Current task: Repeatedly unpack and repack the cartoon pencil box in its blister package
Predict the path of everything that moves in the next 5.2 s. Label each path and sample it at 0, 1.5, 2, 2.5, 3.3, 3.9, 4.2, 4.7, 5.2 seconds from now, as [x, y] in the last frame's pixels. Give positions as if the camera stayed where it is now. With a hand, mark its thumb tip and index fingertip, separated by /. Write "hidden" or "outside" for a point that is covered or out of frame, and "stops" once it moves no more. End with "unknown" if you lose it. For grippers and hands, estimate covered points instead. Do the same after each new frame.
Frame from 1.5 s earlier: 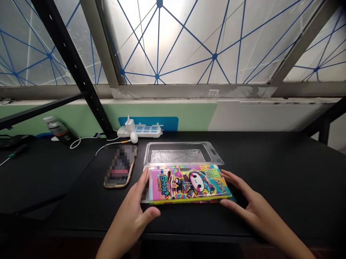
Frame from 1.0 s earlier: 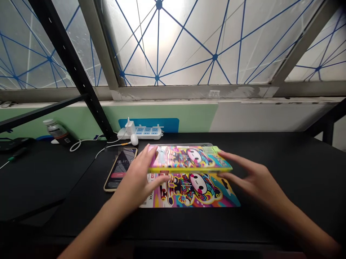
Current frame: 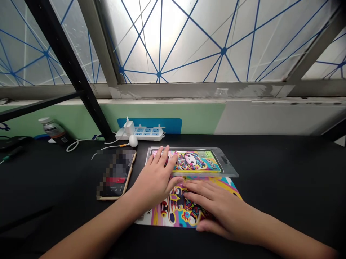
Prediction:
cartoon pencil box: [185, 161] [185, 161] [185, 161] [185, 161] [193, 173] [189, 176] [191, 173] [195, 167] [199, 162]
clear plastic blister tray: [189, 162] [189, 162] [189, 162] [189, 162] [194, 175] [188, 179] [191, 174] [196, 168] [201, 161]
printed cartoon backing card: [189, 201] [232, 176] [246, 174] [248, 172] [235, 178] [233, 179] [200, 177] [204, 178] [199, 174]
left hand: [182, 178]/[177, 156] [177, 171]/[174, 157] [177, 170]/[177, 157] [176, 170]/[176, 157] [194, 181]/[197, 163] [158, 152]/[163, 141] [159, 149]/[163, 141] [179, 174]/[180, 157] [178, 167]/[181, 163]
right hand: [197, 228]/[183, 196] [222, 156]/[222, 156] [231, 158]/[231, 162] [234, 156]/[234, 157] [218, 159]/[221, 162] [218, 171]/[212, 156] [180, 171]/[178, 155] [213, 165]/[209, 158] [214, 170]/[224, 168]

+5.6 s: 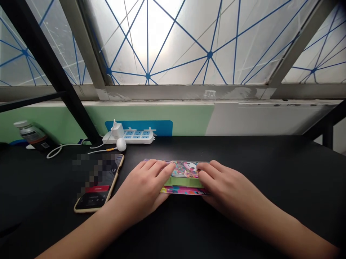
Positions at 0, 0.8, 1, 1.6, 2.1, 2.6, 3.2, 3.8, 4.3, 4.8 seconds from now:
cartoon pencil box: [181, 175] [175, 177] [179, 176] [179, 163] [173, 182] hidden hidden [165, 171] stops
clear plastic blister tray: [183, 176] [177, 179] [182, 179] [181, 165] [175, 184] hidden hidden [169, 169] stops
printed cartoon backing card: [183, 191] [178, 196] [184, 195] [184, 161] [177, 171] [179, 174] [205, 173] [231, 173] [232, 171] [275, 170]
left hand: [168, 186]/[175, 168] [165, 192]/[174, 166] [162, 192]/[176, 166] [166, 178]/[168, 157] [164, 186]/[168, 172] [176, 201]/[167, 161] [176, 200]/[167, 161] [175, 200]/[169, 163] [169, 195]/[171, 170] [164, 185]/[164, 167]
right hand: [209, 188]/[203, 186] [196, 191]/[193, 186] [199, 183]/[194, 162] [208, 177]/[209, 161] [196, 183]/[186, 169] [194, 204]/[178, 174] [201, 193]/[190, 167] [211, 193]/[200, 168] [206, 182]/[186, 162] [238, 168]/[207, 156]

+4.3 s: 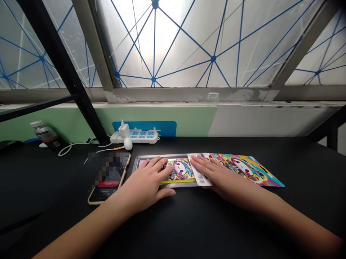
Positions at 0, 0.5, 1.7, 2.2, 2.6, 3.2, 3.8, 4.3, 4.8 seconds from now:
cartoon pencil box: [174, 170] [174, 170] [174, 170] [174, 170] [174, 164] [173, 165] [180, 186] [185, 212] [189, 211]
printed cartoon backing card: [234, 170] [277, 170] [182, 207] stops
left hand: [175, 191]/[176, 168] [171, 181]/[170, 165] [168, 173]/[174, 163] [167, 175]/[174, 161] [169, 173]/[174, 161] [167, 169]/[166, 149] [151, 187]/[159, 177] [155, 229]/[149, 191] [152, 219]/[146, 185]
right hand: [209, 181]/[191, 161] [241, 168]/[211, 156] [141, 231]/[137, 203] [162, 191]/[161, 196] [186, 166]/[186, 157] [187, 169]/[189, 157] [215, 185]/[199, 173] [219, 231]/[208, 214] [219, 230]/[211, 191]

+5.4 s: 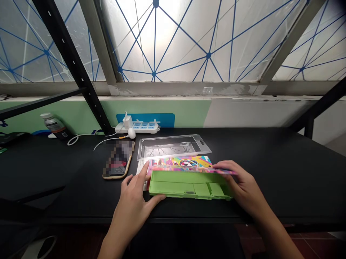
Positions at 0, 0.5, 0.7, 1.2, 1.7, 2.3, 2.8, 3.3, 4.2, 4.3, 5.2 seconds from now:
cartoon pencil box: [189, 181] [186, 176] [186, 176] [186, 178] [187, 175] [182, 171] [181, 170] [181, 172] [180, 172] [180, 171] [172, 139]
left hand: [158, 190]/[148, 162] [155, 188]/[154, 168] [157, 191]/[154, 169] [152, 181]/[151, 173] [155, 180]/[152, 163] [154, 182]/[149, 162] [151, 178]/[150, 159] [140, 173]/[152, 166] [135, 177]/[144, 160] unknown
right hand: [220, 171]/[214, 167] [213, 199]/[208, 168] [214, 189]/[218, 158] [216, 185]/[212, 169] [216, 179]/[213, 170] [185, 169]/[183, 162] [180, 162]/[180, 159] [204, 200]/[198, 188] [219, 181]/[213, 169] [213, 184]/[212, 165] [190, 147]/[189, 138]

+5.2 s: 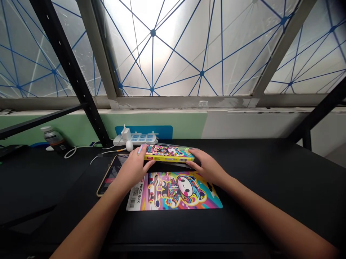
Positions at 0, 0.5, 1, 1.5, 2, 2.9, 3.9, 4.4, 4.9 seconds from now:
cartoon pencil box: [169, 153] [174, 156] [166, 159] [166, 159] [166, 159] [166, 159] [176, 171] [160, 171] hidden
clear plastic blister tray: [171, 159] [171, 159] [171, 159] [171, 159] [171, 159] [171, 159] [177, 174] [160, 173] hidden
printed cartoon backing card: [174, 191] [174, 191] [179, 188] [184, 202] [220, 166] [224, 165] [209, 170] [196, 171] [179, 166]
left hand: [154, 159]/[149, 145] [164, 159]/[161, 151] [170, 159]/[166, 153] [169, 160]/[166, 151] [168, 163]/[166, 153] [168, 164]/[166, 154] [170, 153]/[172, 150] [161, 147]/[166, 149] [171, 165]/[168, 152]
right hand: [187, 161]/[186, 151] [185, 167]/[183, 158] [171, 209]/[166, 181] [171, 191]/[178, 185] [208, 155]/[216, 161] [213, 153]/[217, 156] [198, 158]/[201, 161] [185, 165]/[186, 159] [176, 160]/[178, 155]

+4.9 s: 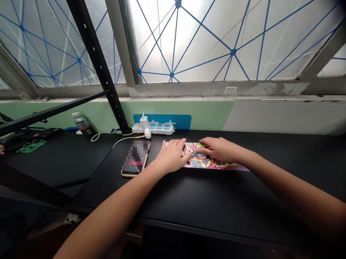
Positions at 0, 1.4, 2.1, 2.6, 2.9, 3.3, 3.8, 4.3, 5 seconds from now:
cartoon pencil box: hidden [198, 154] hidden hidden hidden [185, 146] stops
clear plastic blister tray: hidden [203, 150] [198, 147] [194, 144] stops
printed cartoon backing card: [202, 156] [200, 158] [197, 152] [206, 153] [223, 154] [236, 154] [249, 154] [266, 154] [200, 170]
left hand: [192, 154]/[188, 141] [195, 166]/[201, 141] [194, 164]/[189, 154] [200, 165]/[188, 142] [199, 165]/[188, 143] [198, 164]/[186, 143] [188, 153]/[181, 143] [182, 147]/[177, 139] [183, 148]/[178, 139]
right hand: [197, 150]/[197, 146] [214, 158]/[212, 142] [209, 165]/[204, 155] [217, 172]/[207, 156] [210, 167]/[204, 148] [217, 168]/[211, 151] [228, 161]/[212, 152] [244, 161]/[217, 146] [175, 179]/[168, 168]

